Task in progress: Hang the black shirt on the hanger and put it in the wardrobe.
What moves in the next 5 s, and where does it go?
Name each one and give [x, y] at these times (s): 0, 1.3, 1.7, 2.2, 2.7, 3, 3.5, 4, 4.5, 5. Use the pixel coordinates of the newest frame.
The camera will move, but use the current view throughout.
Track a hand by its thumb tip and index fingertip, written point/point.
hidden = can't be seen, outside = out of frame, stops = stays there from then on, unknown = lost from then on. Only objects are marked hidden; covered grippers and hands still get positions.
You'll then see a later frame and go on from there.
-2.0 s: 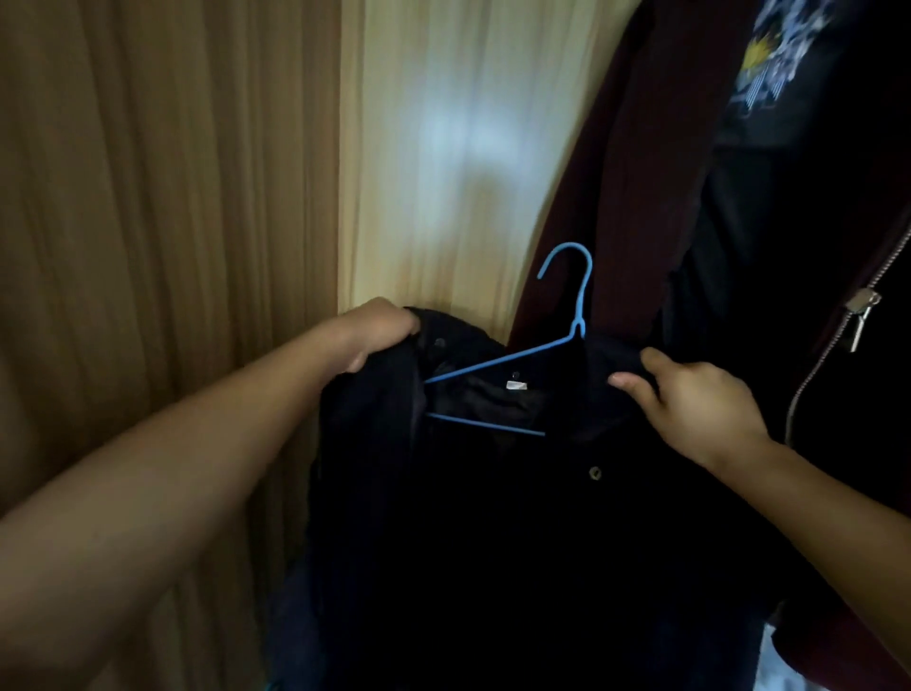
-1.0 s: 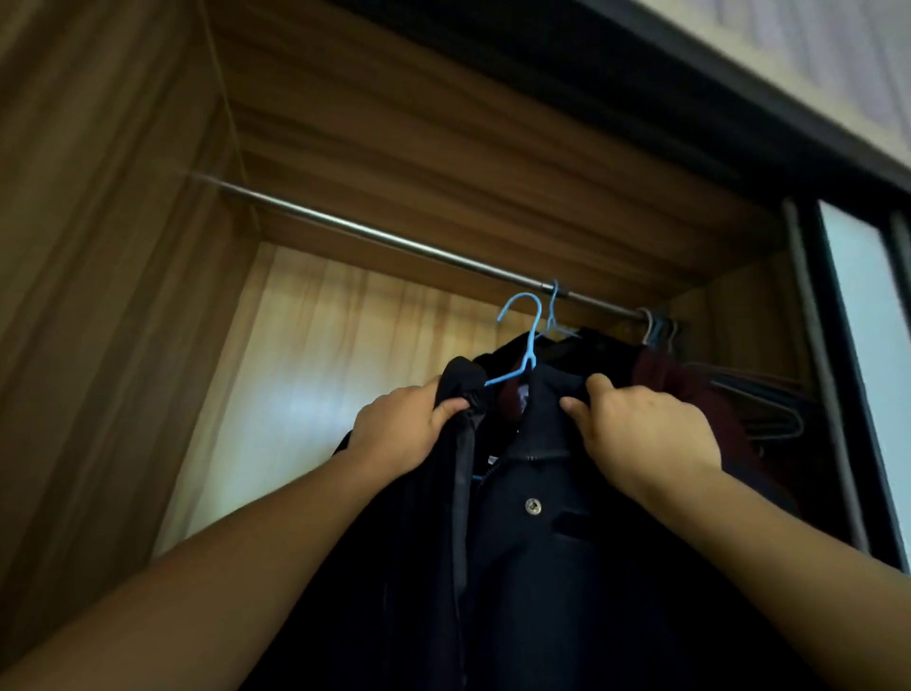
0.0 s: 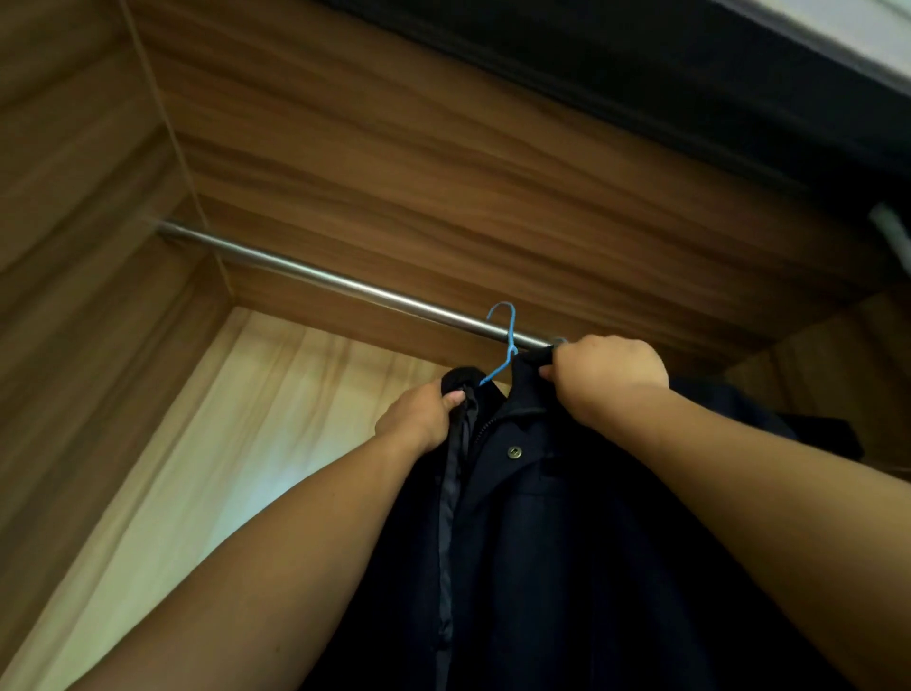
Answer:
black shirt jacket: [548, 549] [502, 658] [495, 654] outside outside outside outside outside outside hidden
blue hanger: [510, 353] [488, 368] [488, 368] [488, 368] [488, 368] [488, 368] [488, 368] [488, 368] [488, 368] hidden
left hand: [458, 388]/[449, 392] [425, 537]/[447, 465] [453, 549]/[475, 468] [411, 639]/[388, 516] outside outside unknown
right hand: [540, 357]/[559, 363] [535, 568]/[526, 538] [485, 505]/[469, 473] [472, 623]/[521, 555] outside outside unknown

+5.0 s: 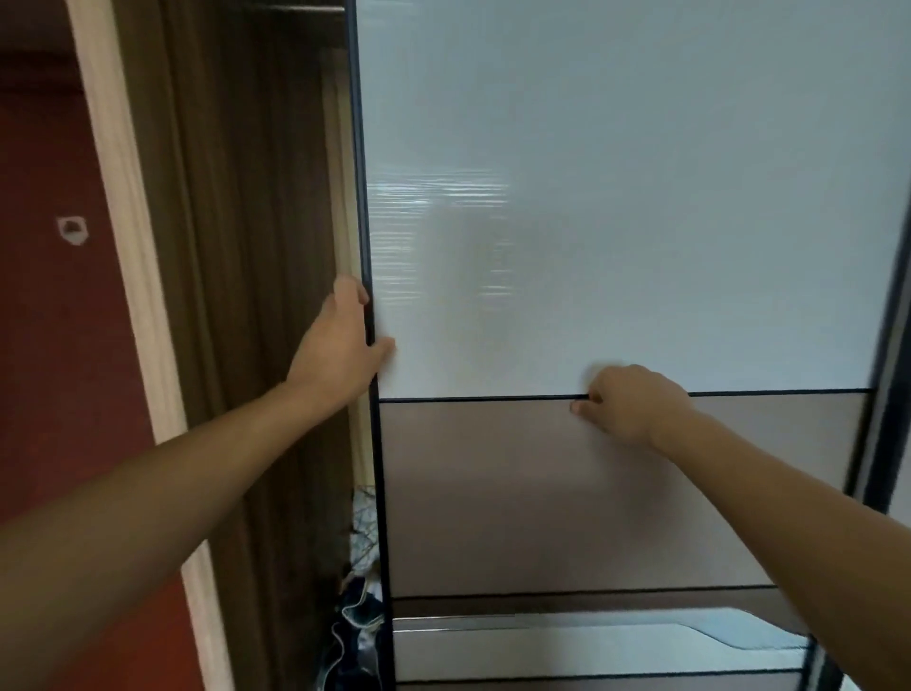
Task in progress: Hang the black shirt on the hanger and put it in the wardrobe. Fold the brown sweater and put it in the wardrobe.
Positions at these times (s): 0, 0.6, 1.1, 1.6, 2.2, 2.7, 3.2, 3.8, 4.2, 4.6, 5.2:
sliding wardrobe door: [626, 363] [523, 364] [506, 371] [387, 455] [387, 455] [387, 455] [387, 455] [387, 455] [387, 455] [387, 455] hidden
left hand: [393, 341]/[372, 305] [321, 408]/[304, 406] [283, 420]/[272, 412] outside unknown
right hand: [572, 402]/[608, 412] [464, 404]/[487, 407] [443, 401]/[451, 407] outside/[281, 674] unknown

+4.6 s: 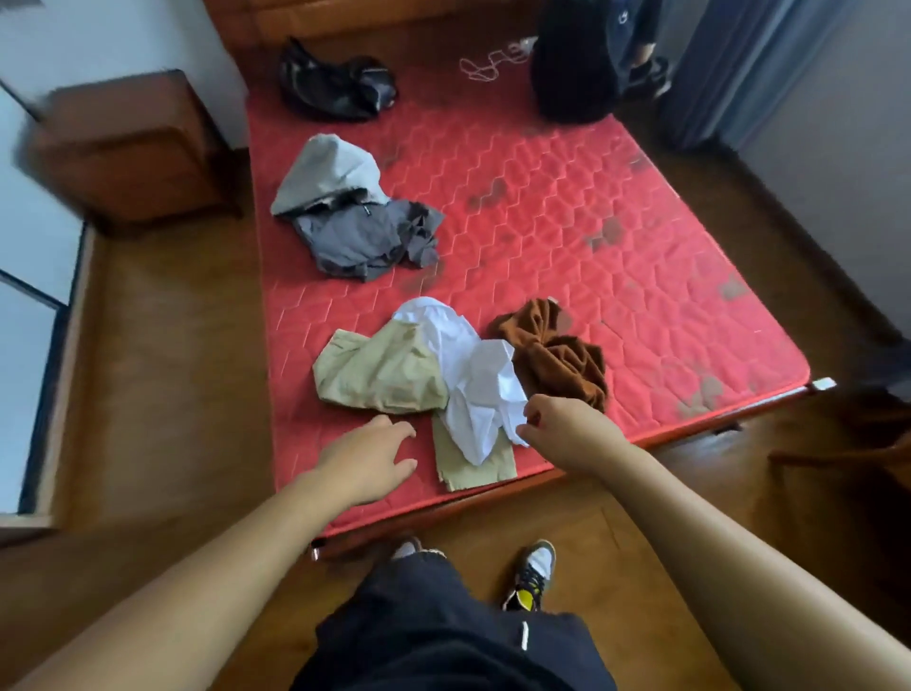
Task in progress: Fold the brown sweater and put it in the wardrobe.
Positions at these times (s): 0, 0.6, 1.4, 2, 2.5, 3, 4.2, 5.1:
brown sweater: [555, 356] [555, 356] [555, 356] [540, 357] [538, 356] [540, 357] [553, 270] [769, 175]
white shirt: [470, 370] [470, 370] [470, 370] [466, 327] [463, 296] [794, 94] stops
light khaki trousers: [384, 373] [384, 373] [384, 373] [389, 334] [393, 305] [384, 300] stops
left hand: [418, 460]/[416, 431] [454, 451]/[451, 440] [487, 420]/[467, 374] unknown
right hand: [517, 423]/[523, 413] [508, 415]/[507, 405] [526, 398]/[525, 359] [523, 404]/[518, 366] [523, 403]/[518, 368] [526, 400]/[518, 371] [600, 210]/[594, 211] [679, 127]/[670, 153]

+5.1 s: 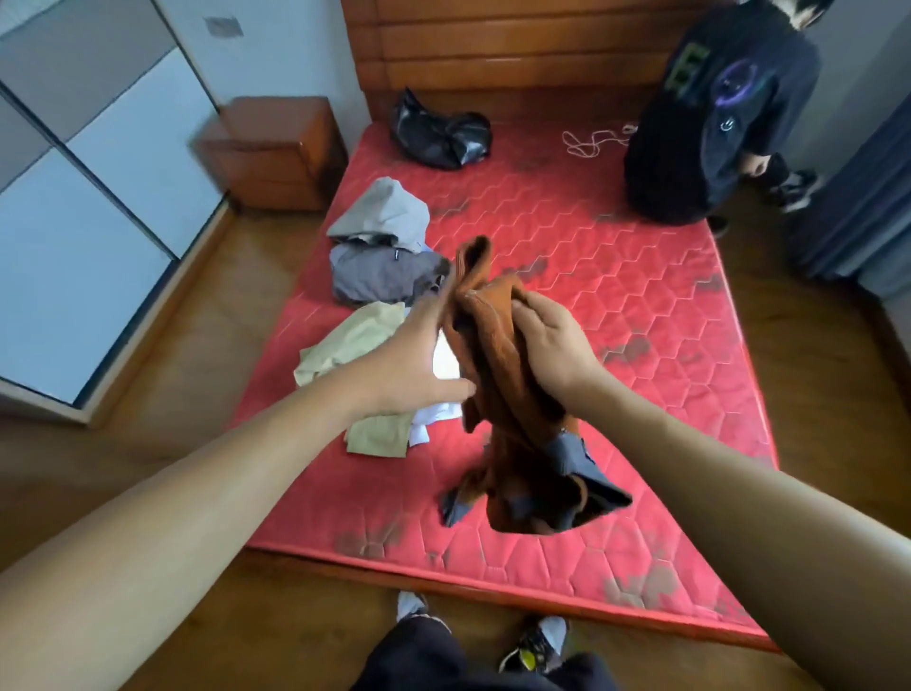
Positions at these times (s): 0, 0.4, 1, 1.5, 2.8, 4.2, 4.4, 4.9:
brown sweater: [520, 406] [547, 453] [461, 416] [438, 389] [531, 438] [531, 406] [530, 415] [533, 440]
left hand: [478, 383]/[477, 280] [496, 355]/[520, 342] [450, 291]/[471, 283] [389, 270]/[427, 259] [439, 382]/[457, 383] [465, 457]/[450, 447] [453, 470]/[441, 452] [449, 520]/[437, 497]
right hand: [514, 302]/[506, 324] [545, 339]/[534, 349] [529, 376]/[518, 368] [492, 381]/[503, 315] [663, 439]/[648, 417] [581, 497]/[595, 503] [606, 513]/[609, 515] [626, 561]/[631, 547]

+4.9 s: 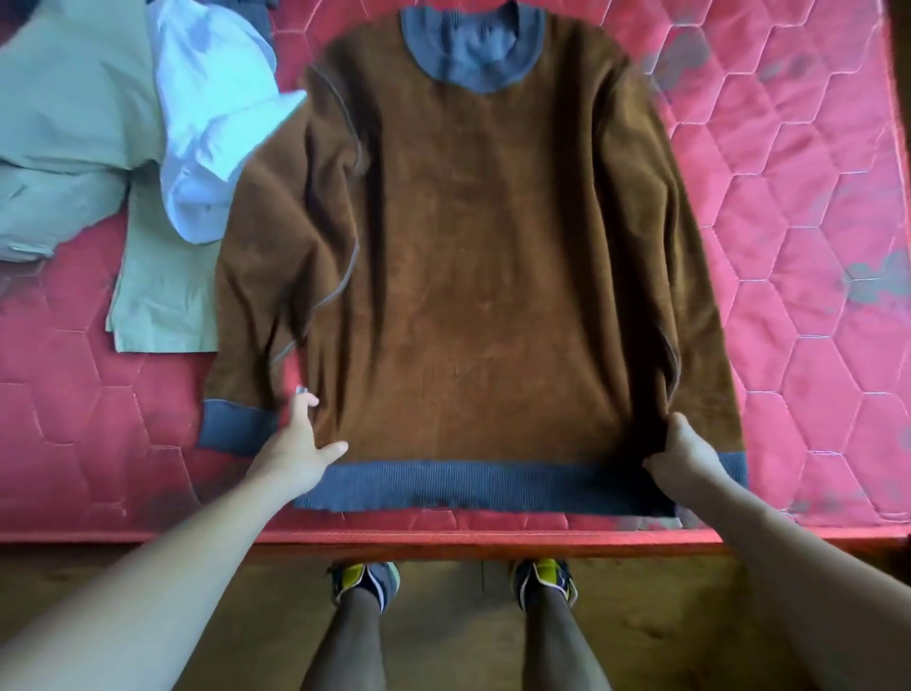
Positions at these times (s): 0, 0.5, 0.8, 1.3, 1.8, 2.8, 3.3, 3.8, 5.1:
brown sweater: [484, 278] [480, 292] [480, 292] [495, 287] [478, 279] [466, 293] [467, 287] [468, 281] [490, 290]
left hand: [343, 444]/[317, 407] [446, 324]/[437, 272] [435, 312]/[406, 255] [499, 277]/[485, 222] [550, 277]/[591, 295] [485, 289]/[485, 282] unknown
right hand: [654, 463]/[663, 442] [542, 315]/[561, 261] [591, 304]/[613, 252] [686, 249]/[722, 220] [561, 302]/[566, 285] [656, 168]/[634, 179] unknown

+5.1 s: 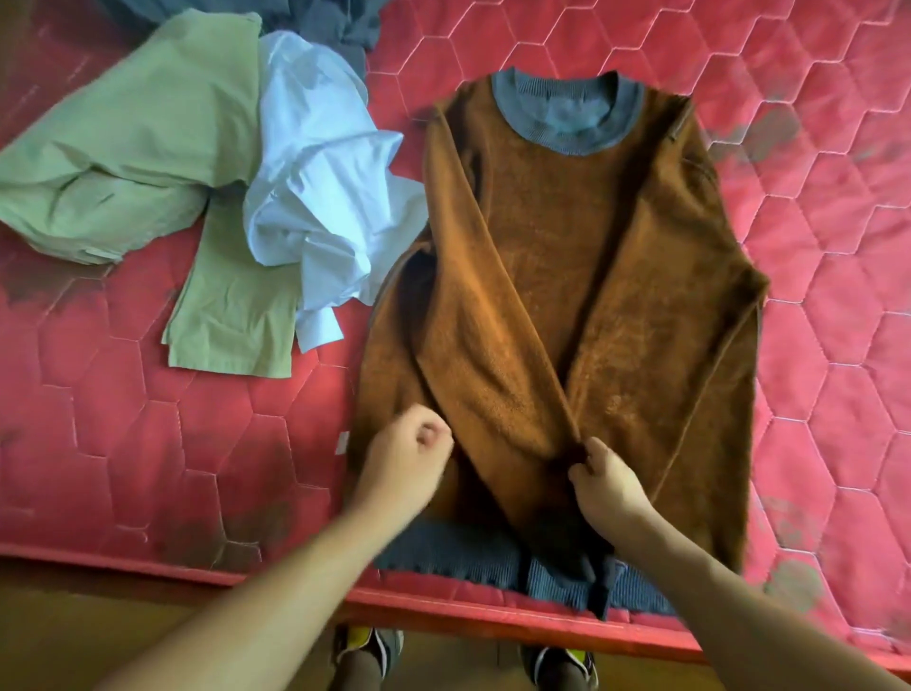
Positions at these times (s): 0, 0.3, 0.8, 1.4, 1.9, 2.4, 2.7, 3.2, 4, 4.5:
brown sweater: [555, 342] [558, 341] [550, 332] [550, 318] [555, 331] [557, 339] [560, 344] [558, 335] [573, 217] [558, 332]
left hand: [445, 434]/[447, 439] [426, 265]/[428, 270] [385, 228]/[407, 225] [493, 396]/[477, 388] [506, 503]/[481, 486] [482, 535]/[450, 475] [476, 538]/[464, 458] [446, 550]/[496, 528] [470, 311]/[509, 253] [436, 433]/[487, 403]
right hand: [575, 470]/[571, 462] [521, 325]/[544, 316] [544, 256]/[531, 267] [537, 386]/[542, 383] [525, 521]/[533, 517] [599, 545]/[626, 520] [632, 569]/[636, 530] [636, 563]/[609, 532] [642, 326]/[630, 272] [655, 462]/[639, 420]

